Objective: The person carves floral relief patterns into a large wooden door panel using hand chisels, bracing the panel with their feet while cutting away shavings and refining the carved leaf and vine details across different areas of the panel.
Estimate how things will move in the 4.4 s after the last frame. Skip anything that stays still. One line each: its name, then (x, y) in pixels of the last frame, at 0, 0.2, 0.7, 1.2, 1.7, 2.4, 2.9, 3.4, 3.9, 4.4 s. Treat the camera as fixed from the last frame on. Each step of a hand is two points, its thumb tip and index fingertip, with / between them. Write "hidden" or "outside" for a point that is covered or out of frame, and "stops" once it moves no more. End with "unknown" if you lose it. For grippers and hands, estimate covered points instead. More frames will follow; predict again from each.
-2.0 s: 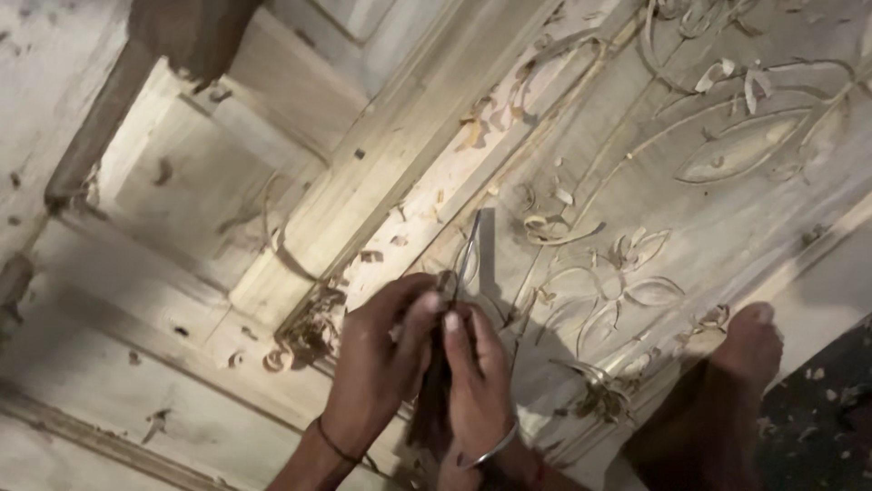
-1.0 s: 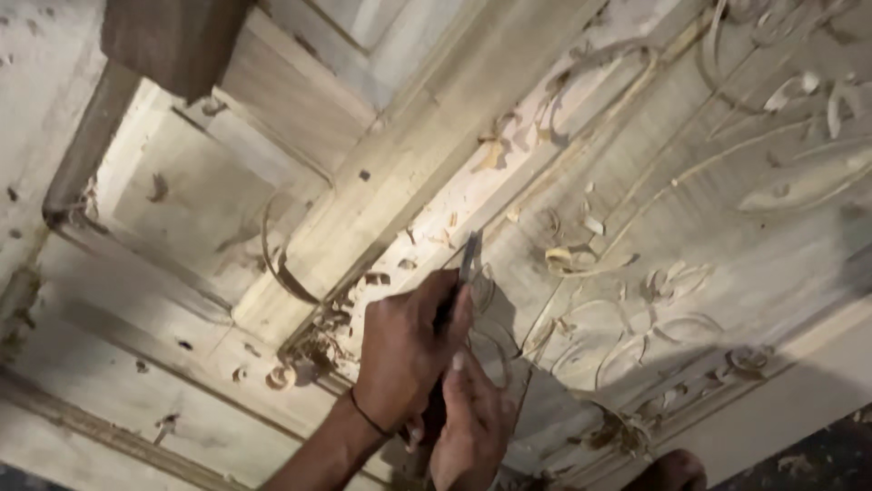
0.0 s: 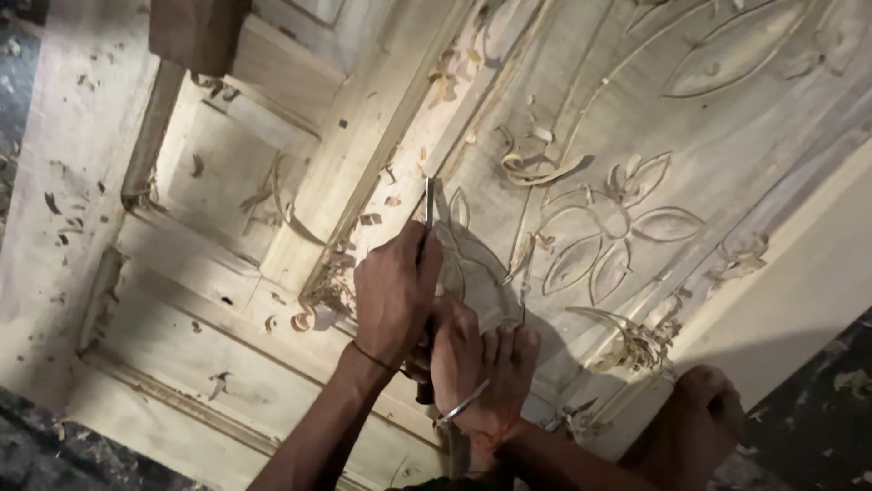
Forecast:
steel chisel with dark handle: (425, 267) (432, 259) (435, 260) (435, 253) (434, 252) (443, 240) (445, 238) (447, 230) (442, 239) (445, 239)
left hand: (438, 235)/(428, 242) (439, 232)/(430, 240) (441, 230)/(436, 236) (441, 225)/(432, 236) (447, 215)/(437, 226) (454, 205)/(443, 219) (454, 203)/(446, 213) (455, 197)/(447, 208) stops
right hand: (482, 317)/(454, 301) (493, 315)/(466, 301) (520, 323)/(492, 317) (499, 306)/(449, 279) (521, 331)/(480, 299) (450, 268)/(434, 293) (458, 272)/(442, 292) (461, 265)/(444, 293) (459, 274)/(440, 297) (482, 285)/(452, 291)

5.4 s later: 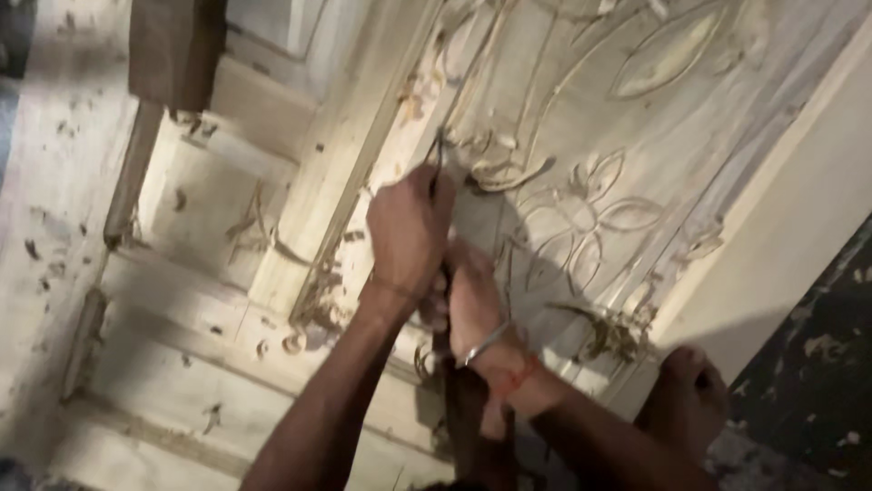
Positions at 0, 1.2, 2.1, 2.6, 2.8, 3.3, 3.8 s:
steel chisel with dark handle: (440, 218) (433, 258) (436, 246) (439, 242) (440, 239) (439, 247) (443, 236)
left hand: (444, 181)/(435, 198) (419, 242)/(444, 263) (425, 229)/(447, 257) (428, 223)/(451, 249) (430, 216)/(454, 241) stops
right hand: (446, 242)/(443, 284) (456, 289)/(431, 286) (457, 276)/(430, 254) (474, 274)/(428, 243) (483, 283)/(444, 249) (451, 261)/(433, 251) (454, 267)/(439, 242)

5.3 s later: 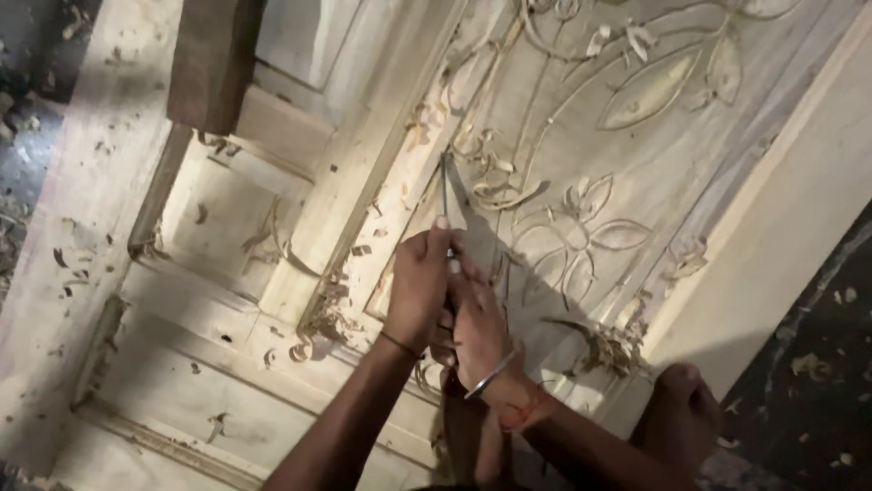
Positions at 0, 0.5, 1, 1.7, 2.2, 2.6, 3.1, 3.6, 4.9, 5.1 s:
steel chisel with dark handle: (450, 250) (450, 247) (450, 252) (453, 242) (455, 235) (465, 213) (455, 240) (453, 247) (461, 227) (463, 226)
left hand: (441, 220)/(463, 249) (438, 228)/(461, 255) (441, 230)/(464, 260) (445, 223)/(465, 255) (445, 221)/(460, 252) (459, 201)/(472, 231) (443, 225)/(465, 251) (444, 225)/(466, 250) (454, 213)/(470, 243) (454, 212)/(470, 243)
right hand: (457, 266)/(436, 257) (456, 271)/(442, 256) (456, 271)/(444, 252) (461, 261)/(445, 256) (459, 254)/(444, 233) (466, 237)/(452, 250) (461, 254)/(446, 244) (462, 261)/(446, 243) (469, 246)/(452, 244) (472, 245)/(452, 234)

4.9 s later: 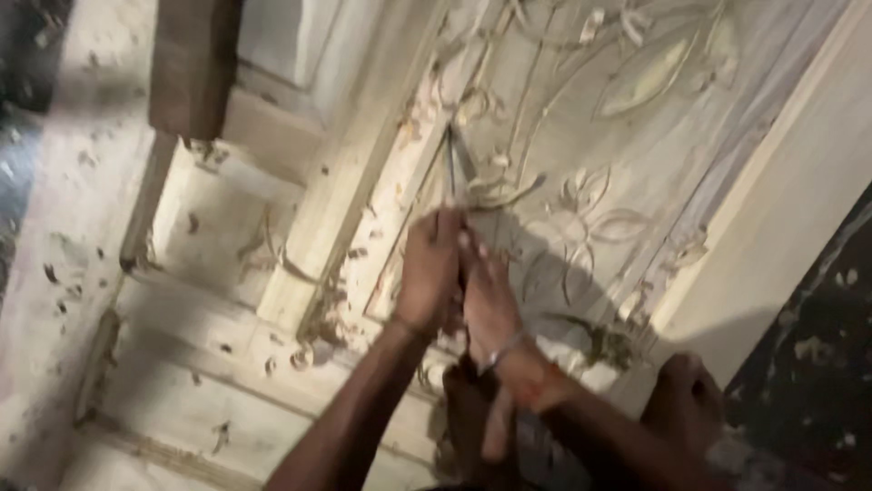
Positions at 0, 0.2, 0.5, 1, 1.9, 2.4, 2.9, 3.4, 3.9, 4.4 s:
steel chisel with dark handle: (458, 222) (460, 222) (459, 218) (461, 214) (464, 208) (464, 206) (479, 193) (478, 191) (574, 161) (580, 143)
left hand: (451, 209)/(468, 239) (450, 208)/(468, 238) (451, 201)/(470, 228) (454, 195)/(474, 226) (454, 190)/(472, 225) (454, 186)/(476, 219) (466, 179)/(486, 203) (479, 183)/(489, 193) (508, 176)/(501, 122) (479, 237)/(481, 194)
right hand: (466, 242)/(450, 240) (470, 241)/(449, 230) (465, 231)/(441, 228) (465, 230)/(449, 220) (470, 227)/(452, 228) (470, 219)/(448, 213) (487, 217)/(471, 234) (485, 196)/(476, 237) (589, 167)/(548, 187) (581, 159)/(556, 175)

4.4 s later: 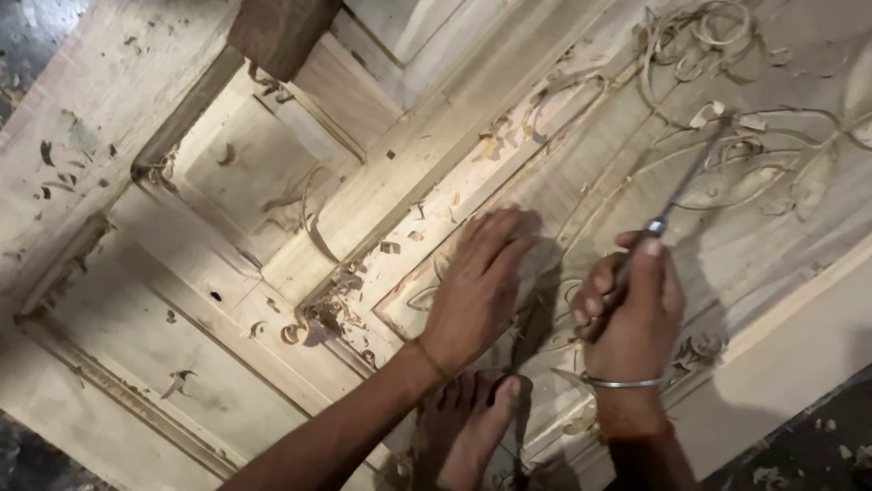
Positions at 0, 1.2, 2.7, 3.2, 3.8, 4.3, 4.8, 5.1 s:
steel chisel with dark handle: (657, 225) (514, 234) (520, 228) (523, 233) stops
left hand: (514, 273)/(536, 234) (509, 238)/(507, 223) (520, 207)/(528, 235) (529, 204)/(538, 229) stops
right hand: (654, 242)/(617, 245) (506, 256)/(481, 249) (520, 242)/(496, 231) (525, 241)/(506, 224) (524, 243)/(505, 228) (530, 237)/(510, 220) (526, 247)/(510, 229) (529, 244)/(516, 220)

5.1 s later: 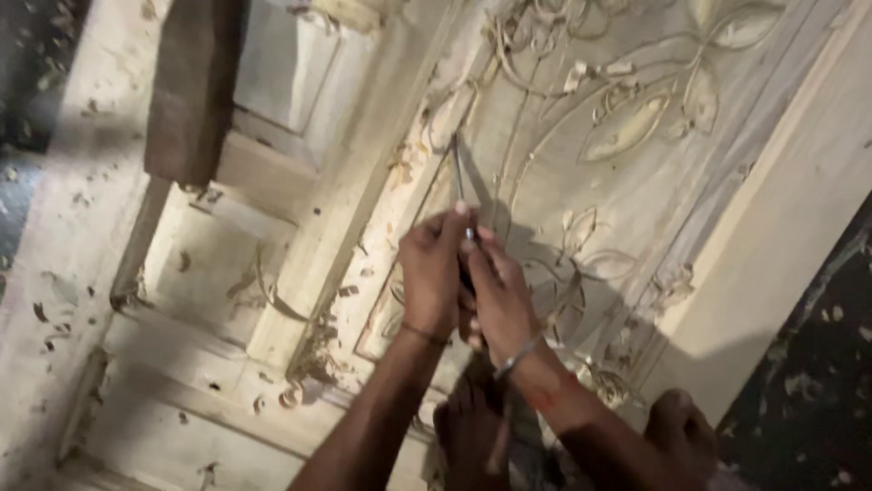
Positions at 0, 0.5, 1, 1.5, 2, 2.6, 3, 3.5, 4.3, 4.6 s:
left hand: (460, 205)/(480, 223) (461, 201)/(481, 226) (461, 186)/(479, 214) (458, 197)/(473, 224) (459, 220)/(483, 235) (460, 213)/(485, 233) stops

